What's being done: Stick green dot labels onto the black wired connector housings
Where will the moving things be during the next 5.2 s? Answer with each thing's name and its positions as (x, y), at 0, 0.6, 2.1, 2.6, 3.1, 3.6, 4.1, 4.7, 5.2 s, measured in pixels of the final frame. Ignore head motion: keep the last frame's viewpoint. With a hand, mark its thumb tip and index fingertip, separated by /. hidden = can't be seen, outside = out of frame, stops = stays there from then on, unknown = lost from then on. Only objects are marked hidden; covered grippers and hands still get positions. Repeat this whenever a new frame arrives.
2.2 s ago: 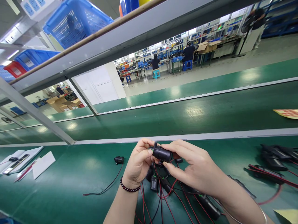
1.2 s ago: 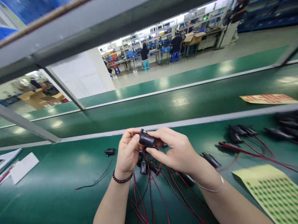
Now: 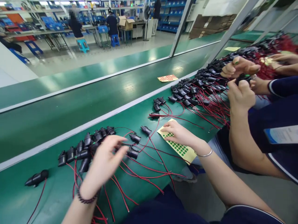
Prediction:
black wired connector housing: (155, 116) (155, 116) (162, 119) (89, 123) (80, 125) (87, 129) (82, 130) (75, 132) (73, 131)
yellow sheet of green dot labels: (178, 143) (184, 140) (161, 140) stops
left hand: (127, 145)/(127, 139) (168, 140)/(165, 131) (157, 126)/(158, 126) (90, 122)/(81, 108) (74, 129)/(70, 111) (84, 134)/(86, 113) (57, 126)/(83, 116) (87, 128)/(68, 117) (82, 128)/(71, 119)
right hand: (165, 136)/(161, 131) (175, 126)/(173, 120) (161, 110)/(158, 100) (112, 135)/(99, 118) (85, 125)/(82, 116) (85, 118)/(87, 104) (84, 118)/(84, 110) (93, 126)/(86, 129) (89, 125)/(87, 125)

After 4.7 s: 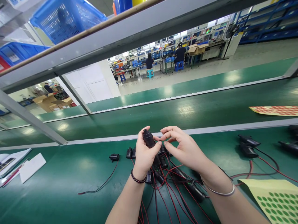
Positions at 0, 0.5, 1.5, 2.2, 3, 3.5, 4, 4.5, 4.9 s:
black wired connector housing: (149, 139) (148, 138) (152, 140) (156, 145) (156, 147) (157, 147) (154, 146) (156, 147) (148, 139)
green dot label: hidden (159, 137) (167, 138) (162, 145) (161, 147) (162, 148) (159, 147) (151, 141) (145, 137)
left hand: (163, 140)/(150, 127) (160, 139)/(150, 129) (162, 140)/(149, 123) (162, 146)/(160, 136) (160, 147)/(161, 141) (160, 147)/(162, 142) (160, 146)/(159, 139) (161, 146)/(159, 141) (153, 143)/(148, 133)
right hand: (166, 141)/(161, 141) (163, 138)/(161, 138) (166, 136)/(171, 141) (163, 145)/(167, 148) (164, 148)/(167, 147) (162, 149)/(166, 142) (159, 148)/(162, 142) (158, 147)/(163, 142) (153, 145)/(153, 138)

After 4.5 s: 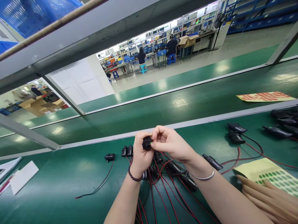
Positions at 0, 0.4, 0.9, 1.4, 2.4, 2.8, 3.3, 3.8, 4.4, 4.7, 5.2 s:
black wired connector housing: (148, 144) (140, 136) (145, 135) (145, 136) (146, 135) (146, 136) (144, 132) (148, 137) (147, 138) (148, 138) (149, 141)
green dot label: (142, 138) (137, 134) (138, 132) hidden hidden (139, 135) (141, 131) (152, 138) (152, 139) (152, 138) (147, 136)
left hand: (153, 142)/(151, 137) (145, 139)/(140, 130) (135, 131)/(139, 125) (137, 131)/(139, 127) (140, 131)/(139, 127) (138, 132)/(140, 127) (147, 136)/(141, 124) (151, 140)/(147, 128) (151, 141)/(147, 130) (151, 141)/(146, 132) (148, 143)/(149, 134)
right hand: (149, 144)/(154, 138) (145, 142)/(144, 135) (146, 140)/(144, 133) (147, 140)/(144, 133) (148, 139)/(144, 134) (148, 140)/(145, 134) (148, 137)/(146, 128) (153, 137)/(153, 135) (152, 137)/(155, 136) (151, 137)/(155, 138) (152, 140)/(156, 140)

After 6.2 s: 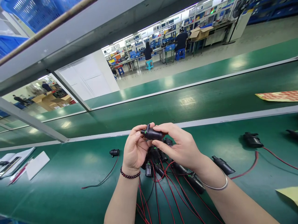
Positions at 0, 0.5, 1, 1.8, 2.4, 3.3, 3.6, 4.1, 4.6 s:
black wired connector housing: (153, 134) (152, 135) (152, 136) (146, 131) (151, 134) (153, 135) (153, 135) (153, 134) (151, 131)
green dot label: (145, 132) (144, 132) (144, 133) (147, 133) (155, 136) (157, 137) (157, 136) (156, 136) (152, 131)
left hand: (141, 130)/(144, 127) (146, 129)/(144, 129) (140, 128)/(143, 128) (155, 134)/(147, 124) (154, 137)/(150, 125) (156, 139)/(153, 126) (155, 140)/(153, 127) (156, 138)/(153, 126) (158, 135)/(150, 124)
right hand: (155, 139)/(154, 132) (155, 139)/(151, 133) (153, 139)/(151, 133) (157, 139)/(155, 133) (161, 139)/(155, 139) (163, 137)/(157, 138) (163, 139)/(155, 139) (163, 138)/(157, 137) (162, 133)/(155, 127)

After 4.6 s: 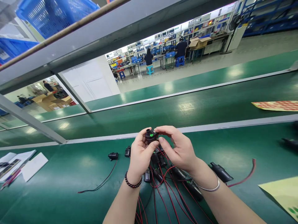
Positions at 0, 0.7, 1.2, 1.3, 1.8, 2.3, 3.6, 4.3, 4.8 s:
black wired connector housing: (151, 135) (151, 131) (159, 128) (159, 127) (154, 131) (178, 103) hidden hidden hidden
left hand: (157, 139)/(150, 128) (133, 128)/(147, 122) (136, 131)/(151, 126) (141, 133)/(151, 126) (148, 132)/(147, 129) (144, 134)/(141, 123) (137, 134)/(137, 129) (139, 138)/(136, 133) (124, 154)/(120, 148)
right hand: (162, 137)/(156, 131) (155, 138)/(154, 129) (166, 123)/(166, 132) (166, 124)/(165, 132) (156, 135)/(158, 133) (177, 109)/(182, 103) outside outside (233, 198)/(225, 185)

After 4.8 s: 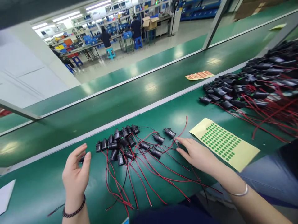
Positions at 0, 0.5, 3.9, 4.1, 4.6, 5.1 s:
black wired connector housing: (170, 133) (175, 132) (163, 133) stops
black wired connector housing: hidden hidden (108, 166) (126, 168) (133, 172) (135, 173)
left hand: (90, 152)/(86, 147) (92, 177)/(89, 173) (115, 165)/(108, 159) (133, 170)/(129, 160) (141, 176)/(135, 164) (143, 179)/(135, 162)
right hand: (177, 145)/(174, 138) (171, 134)/(171, 127) (164, 154)/(159, 145) (151, 168)/(141, 166) (145, 172)/(137, 173) (143, 174)/(140, 175)

